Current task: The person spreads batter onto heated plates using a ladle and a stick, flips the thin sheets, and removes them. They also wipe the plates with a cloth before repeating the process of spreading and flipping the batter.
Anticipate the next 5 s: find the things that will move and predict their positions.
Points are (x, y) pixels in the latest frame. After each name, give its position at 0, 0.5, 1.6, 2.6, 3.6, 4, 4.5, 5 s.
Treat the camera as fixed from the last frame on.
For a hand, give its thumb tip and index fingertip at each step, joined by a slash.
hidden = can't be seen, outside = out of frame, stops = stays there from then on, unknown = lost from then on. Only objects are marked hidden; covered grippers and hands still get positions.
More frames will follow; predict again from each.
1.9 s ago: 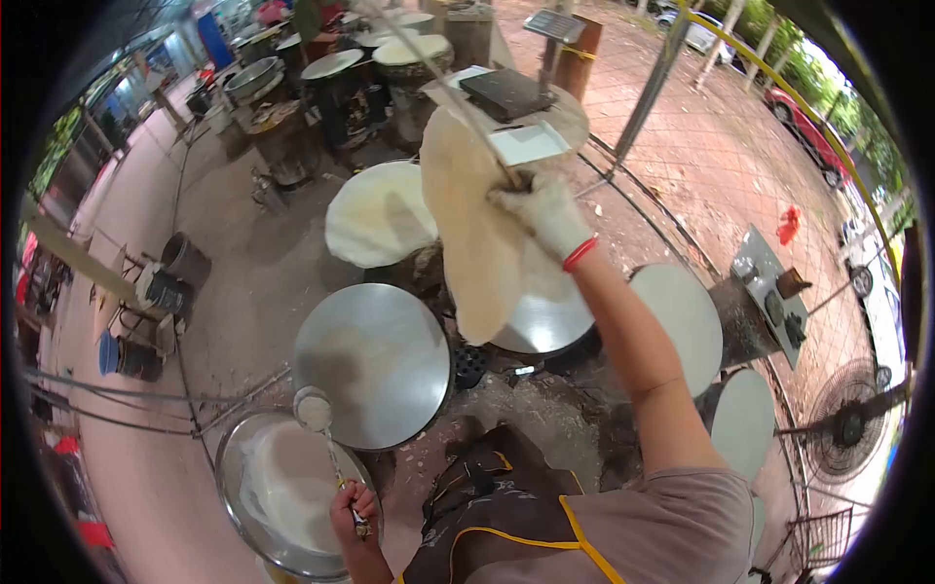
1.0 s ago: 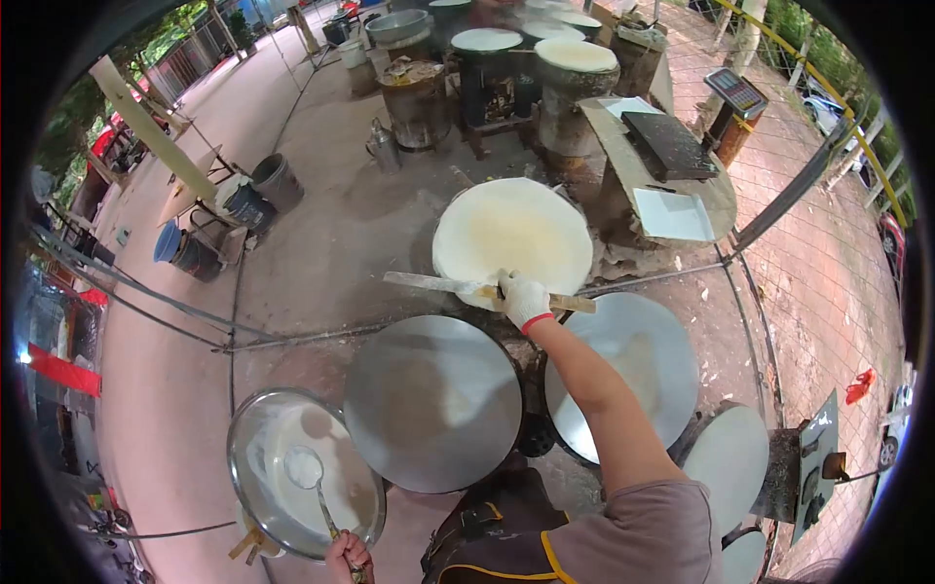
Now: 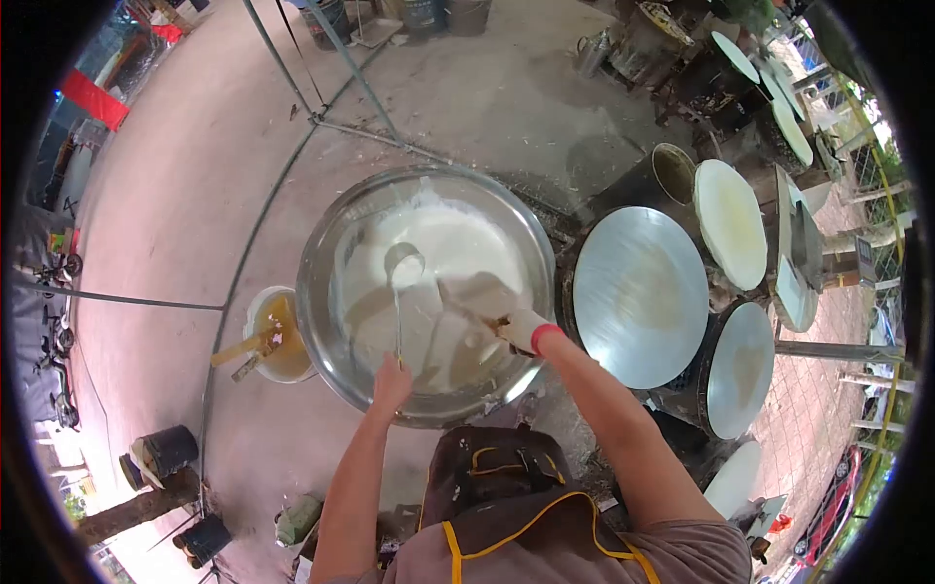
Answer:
long-handled metal ladle: (399, 304) (400, 276) (759, 436) (766, 381) (771, 332) (761, 331) (748, 337) (727, 342)
long flat wooden spreading stick: (479, 317) (469, 343) (759, 433) (747, 440) (758, 399) (759, 383) (762, 399) (763, 380)
left hand: (407, 366)/(401, 367) (410, 336)/(404, 349) (728, 471)/(723, 474) (742, 391)/(746, 382) (745, 330)/(761, 322) (733, 324)/(750, 320) (716, 350)/(737, 338) (702, 387)/(707, 371)
right hand: (502, 327)/(505, 328) (466, 319)/(454, 326) (745, 465)/(746, 448) (735, 453)/(734, 450) (755, 410)/(752, 405) (756, 396)/(753, 392) (761, 409)/(756, 403) (766, 398)/(759, 393)

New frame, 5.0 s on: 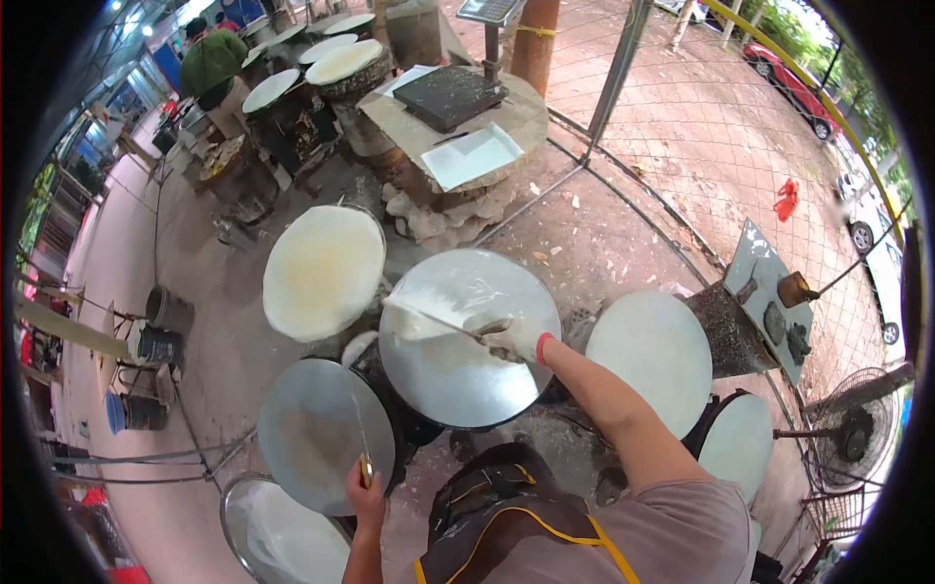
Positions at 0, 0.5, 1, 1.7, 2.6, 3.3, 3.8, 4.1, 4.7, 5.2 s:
long-handled metal ladle: (359, 409) (374, 412) (433, 444) (396, 457) (276, 523) (342, 528) (431, 524) (423, 515) (403, 501) (425, 491)
long flat wooden spreading stick: (467, 333) (499, 369) (519, 355) (519, 418) (433, 460) (510, 443) (553, 408) (554, 456) (547, 409) (566, 376)
left hand: (373, 473)/(363, 459) (409, 474)/(399, 470) (457, 521)/(442, 509) (406, 532)/(398, 520) (308, 571)/(304, 560) (377, 579)/(376, 569) (455, 576)/(454, 564) (439, 567)/(441, 553) (415, 556)/(415, 545) (434, 546)/(432, 536)
right hand: (494, 337)/(490, 338) (525, 363)/(531, 370) (528, 355)/(524, 359) (524, 440)/(519, 432) (425, 473)/(431, 466) (508, 464)/(510, 454) (558, 433)/(558, 428) (561, 463)/(559, 451) (544, 418)/(547, 403) (558, 396)/(559, 382)

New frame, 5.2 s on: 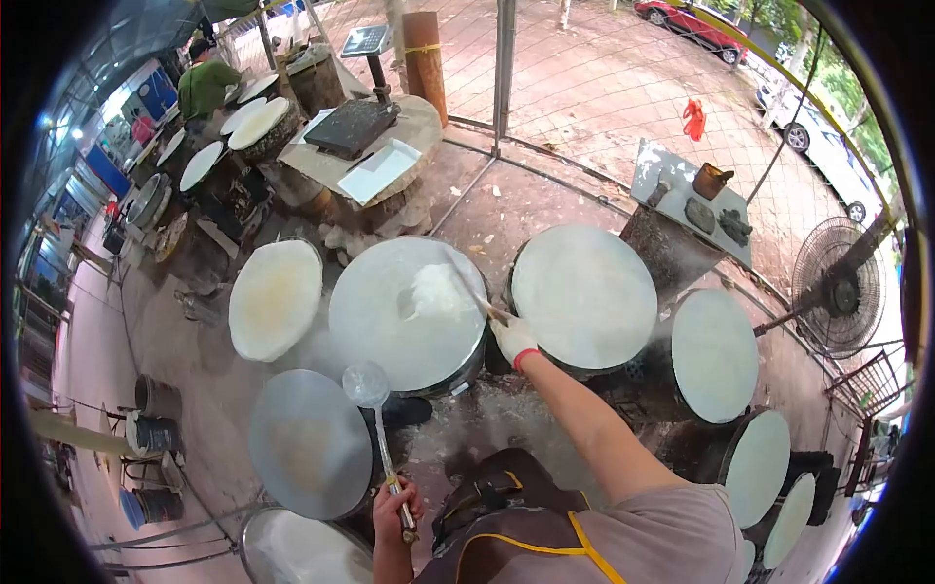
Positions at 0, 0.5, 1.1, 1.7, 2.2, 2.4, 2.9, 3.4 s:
long-handled metal ladle: (381, 435) (413, 430) (405, 376) (389, 423) (278, 430) (295, 428) (262, 439) (252, 457)
long flat wooden spreading stick: (491, 310) (468, 336) (464, 391) (456, 388) (383, 415) (360, 439) (333, 451) (316, 439)
left hand: (406, 492)/(402, 482) (433, 478)/(433, 476) (437, 405)/(434, 409) (400, 461)/(400, 467) (329, 479)/(324, 477) (324, 470)/(313, 463) (282, 485)/(273, 476) (268, 508)/(255, 488)
right hand: (488, 328)/(488, 318) (471, 336)/(468, 332) (475, 393)/(473, 397) (473, 397)/(466, 387) (397, 428)/(391, 415) (374, 452)/(374, 435) (338, 460)/(346, 449) (324, 447)/(327, 440)

